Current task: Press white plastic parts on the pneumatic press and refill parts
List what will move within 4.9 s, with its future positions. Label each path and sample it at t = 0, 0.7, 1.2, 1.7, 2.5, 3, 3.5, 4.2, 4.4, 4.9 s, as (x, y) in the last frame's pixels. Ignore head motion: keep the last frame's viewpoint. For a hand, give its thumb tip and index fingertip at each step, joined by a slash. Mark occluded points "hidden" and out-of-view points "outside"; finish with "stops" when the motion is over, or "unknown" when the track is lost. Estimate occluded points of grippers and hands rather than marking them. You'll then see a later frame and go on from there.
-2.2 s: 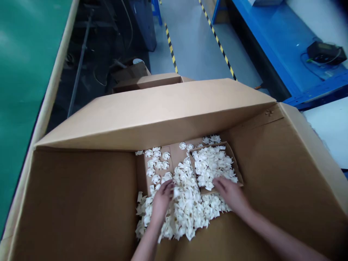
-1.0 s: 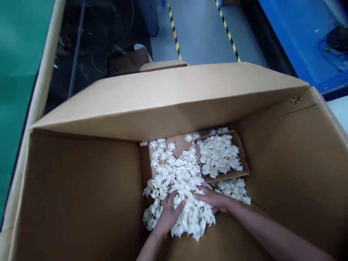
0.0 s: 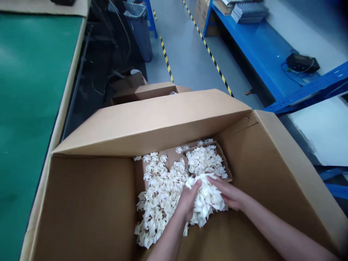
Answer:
large handful of white plastic parts: (206, 198) (209, 166) hidden hidden hidden hidden hidden hidden hidden hidden
small handful of white plastic parts: hidden hidden hidden (188, 208) (186, 222) (214, 178) hidden hidden hidden hidden
right hand: (207, 177)/(203, 174) (221, 164)/(216, 159) (219, 157)/(212, 151) (195, 199)/(195, 192) (182, 195)/(184, 192) (216, 165)/(213, 162) (222, 153)/(220, 147) (228, 162)/(223, 156) (231, 172)/(227, 162) (223, 167)/(226, 165)

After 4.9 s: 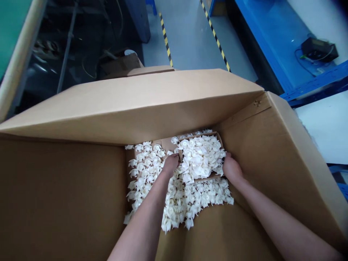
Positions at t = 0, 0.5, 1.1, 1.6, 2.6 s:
shallow cardboard tray of white plastic parts: (202, 157) (202, 166) outside hidden hidden
right hand: (221, 160)/(224, 159) (221, 168)/(223, 169) (243, 239)/(232, 230) unknown

